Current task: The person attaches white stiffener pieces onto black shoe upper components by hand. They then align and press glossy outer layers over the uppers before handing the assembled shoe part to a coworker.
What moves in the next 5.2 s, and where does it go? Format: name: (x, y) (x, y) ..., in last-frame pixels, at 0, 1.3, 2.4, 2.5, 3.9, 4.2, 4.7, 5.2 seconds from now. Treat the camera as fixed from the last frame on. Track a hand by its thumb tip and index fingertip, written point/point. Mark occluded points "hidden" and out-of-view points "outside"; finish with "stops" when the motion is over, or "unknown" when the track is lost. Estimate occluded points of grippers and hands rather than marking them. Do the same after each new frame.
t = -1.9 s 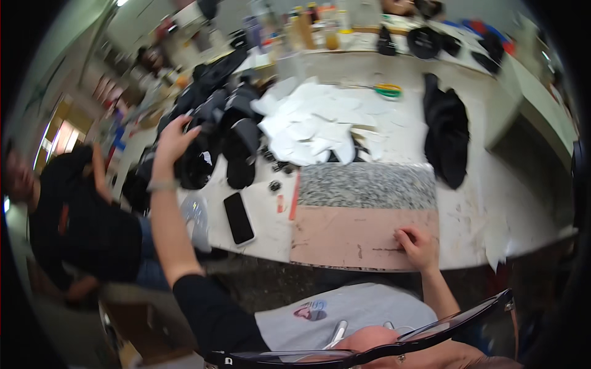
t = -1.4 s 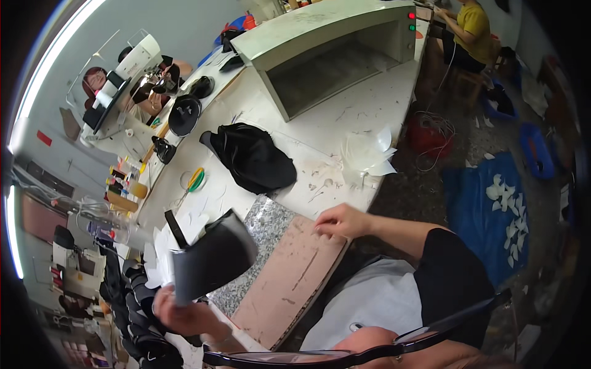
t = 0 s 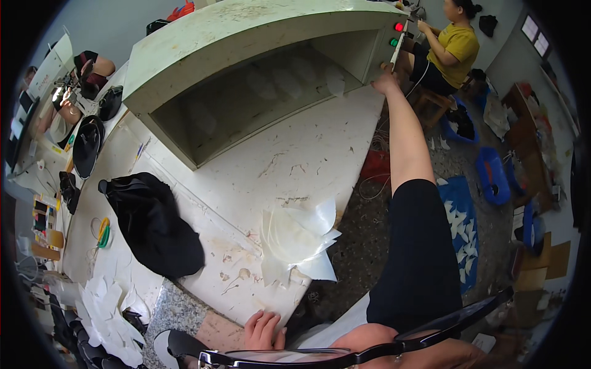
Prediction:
glossy black shoe upper with gray inside: (180, 349) (180, 349) (179, 359) (177, 360) (159, 368) outside outside outside
long white heel stiffener: (335, 81) (335, 70) (243, 351) (235, 355) outside outside outside outside
left hand: (282, 332)/(277, 318) (288, 329)/(281, 317) (220, 355)/(210, 350) (214, 358)/(204, 351) outside outside outside outside
right hand: (370, 82)/(391, 62) (352, 65)/(348, 57) (236, 358)/(227, 347) (229, 364)/(217, 350) outside outside outside outside/(188, 366)

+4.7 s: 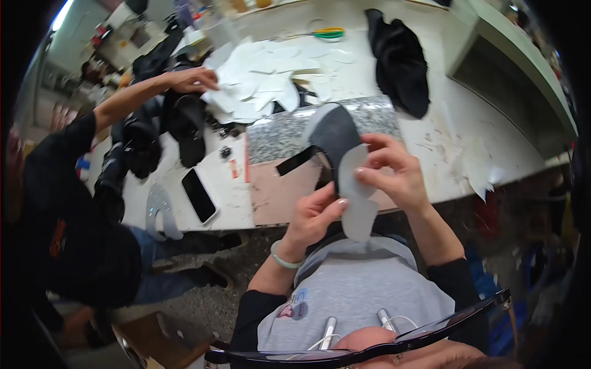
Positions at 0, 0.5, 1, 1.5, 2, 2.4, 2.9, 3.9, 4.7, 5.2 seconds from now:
glossy black shoe upper with gray inside: (331, 140) (330, 145) (331, 106) (342, 102) (356, 103) (366, 100) (360, 107) (387, 125) (358, 130) (357, 110)
long white heel stiffener: (356, 191) (352, 193) (351, 125) (354, 123) (350, 118) (358, 118) (361, 138) (368, 151) (352, 154) (362, 147)
left hand: (344, 204)/(353, 184) (336, 192)/(341, 186) (320, 111)/(330, 114) (319, 110)/(335, 113) (314, 104)/(334, 101) (348, 134)/(341, 103) (352, 165)/(344, 129) (354, 161)/(359, 149) (344, 175)/(344, 159) (350, 156)/(347, 164)
right hand: (361, 175)/(366, 166) (350, 176)/(359, 149) (369, 150)/(377, 158) (368, 148)/(377, 154) (361, 129)/(377, 129) (371, 144)/(371, 136) (371, 159)/(370, 152) (371, 158)/(372, 169) (368, 176)/(364, 176) (368, 161)/(359, 155)

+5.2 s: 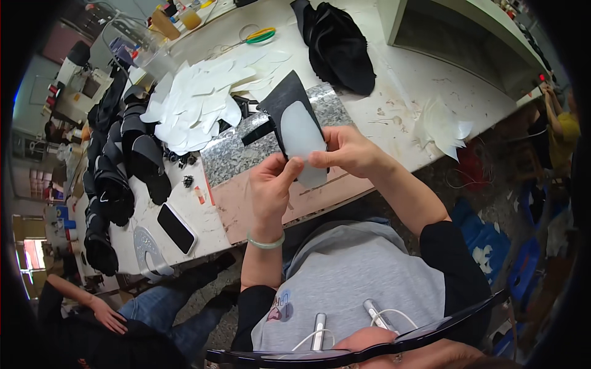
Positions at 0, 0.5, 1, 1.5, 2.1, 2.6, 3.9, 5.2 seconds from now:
glossy black shoe upper with gray inside: (288, 109) (264, 107) (286, 118) (291, 119) (269, 126) (270, 142) (267, 101) (294, 162)
long white heel stiffener: (303, 144) (276, 120) (286, 103) (286, 107) (291, 150) (289, 153) hidden hidden
left hand: (293, 157)/(294, 166) (253, 134)/(271, 129) (243, 99)/(264, 92) (276, 134)/(262, 97) (295, 174)/(297, 168) (279, 155)/(282, 156) (258, 112)/(255, 112) (326, 228)/(312, 192)
right hand: (310, 158)/(303, 153) (299, 146)/(290, 126) (286, 135)/(283, 88) (327, 153)/(307, 131) (304, 170)/(300, 156) (291, 147)/(289, 133) (285, 79)/(256, 48) (366, 216)/(365, 211)

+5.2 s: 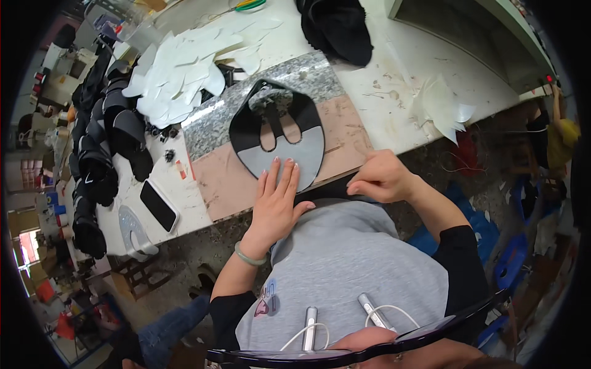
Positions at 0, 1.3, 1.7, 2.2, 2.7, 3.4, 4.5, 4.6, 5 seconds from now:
white half-moon toe stiffener: (440, 109) (430, 110) (419, 112) (446, 129) (475, 132) (291, 169) (293, 175) stops
left hand: (309, 207)/(295, 169) (420, 94)/(417, 100) (411, 98)/(408, 101) (420, 97)/(416, 96) (402, 81)/(397, 52) (272, 177)/(268, 159) (275, 179)/(262, 165) (277, 180)/(263, 166) (269, 188)/(263, 184)
right hand: (352, 197)/(351, 191) (421, 119)/(434, 114) (421, 115)/(428, 116) (448, 110)/(447, 109) (491, 141)/(486, 132) (317, 156)/(317, 145) (312, 168)/(318, 157) (314, 168)/(318, 156) (323, 166)/(318, 155)

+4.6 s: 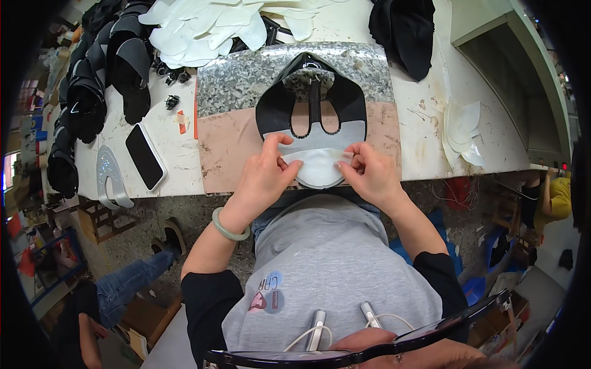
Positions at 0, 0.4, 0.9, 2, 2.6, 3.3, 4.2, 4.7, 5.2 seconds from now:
glossy black shoe upper with gray inside: (312, 117) (312, 117) (312, 117) (276, 117) (225, 114) stops
white half-moon toe stiffener: (318, 167) (318, 165) (289, 156) (289, 156) (289, 156) hidden hidden hidden hidden
black fabric shoe lining: (404, 34) (404, 34) (404, 34) (402, 23) (418, 102) (279, 106) (281, 109) stops
left hand: (298, 165)/(287, 144) (287, 170)/(283, 164) (277, 135)/(258, 103) (237, 112)/(220, 91) (365, 147)/(384, 136) (260, 145)/(243, 131) stops
right hand: (342, 165)/(350, 153) (352, 166)/(352, 154) (342, 181)/(344, 168) (420, 36)/(437, 39) (431, 59)/(418, 48) (301, 134)/(307, 97) unknown

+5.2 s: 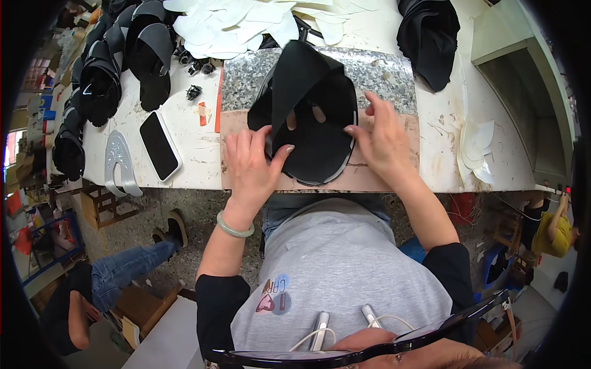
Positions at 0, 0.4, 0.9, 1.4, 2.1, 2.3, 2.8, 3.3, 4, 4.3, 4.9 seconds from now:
glossy black shoe upper with gray inside: (258, 111) (258, 111) (258, 111) (258, 111) (258, 111) (300, 141) (307, 133) (318, 86) (423, 75) (346, 140) (296, 129)
black fabric shoe lining: (311, 113) (304, 110) (304, 114) (306, 114) (306, 143) (305, 142) (317, 142) (323, 104) (430, 51) (365, 123) (314, 149)
left hand: (287, 147)/(268, 128) (275, 139)/(262, 129) (279, 144)/(271, 130) (321, 174)/(306, 134) (284, 178)/(270, 150) (273, 151)/(242, 122) (285, 147)/(264, 118) (271, 105)/(283, 91) (388, 72)/(388, 51) (324, 133)/(338, 123) (277, 179)/(285, 172)
right hand: (354, 132)/(364, 98) (305, 209)/(308, 154) (327, 196)/(322, 160) (336, 157)/(332, 131) (332, 138)/(325, 110) (328, 116)/(309, 97) (315, 92)/(307, 85) (326, 54)/(334, 41) (427, 93)/(444, 79) (409, 179)/(420, 165) (346, 166)/(334, 159)

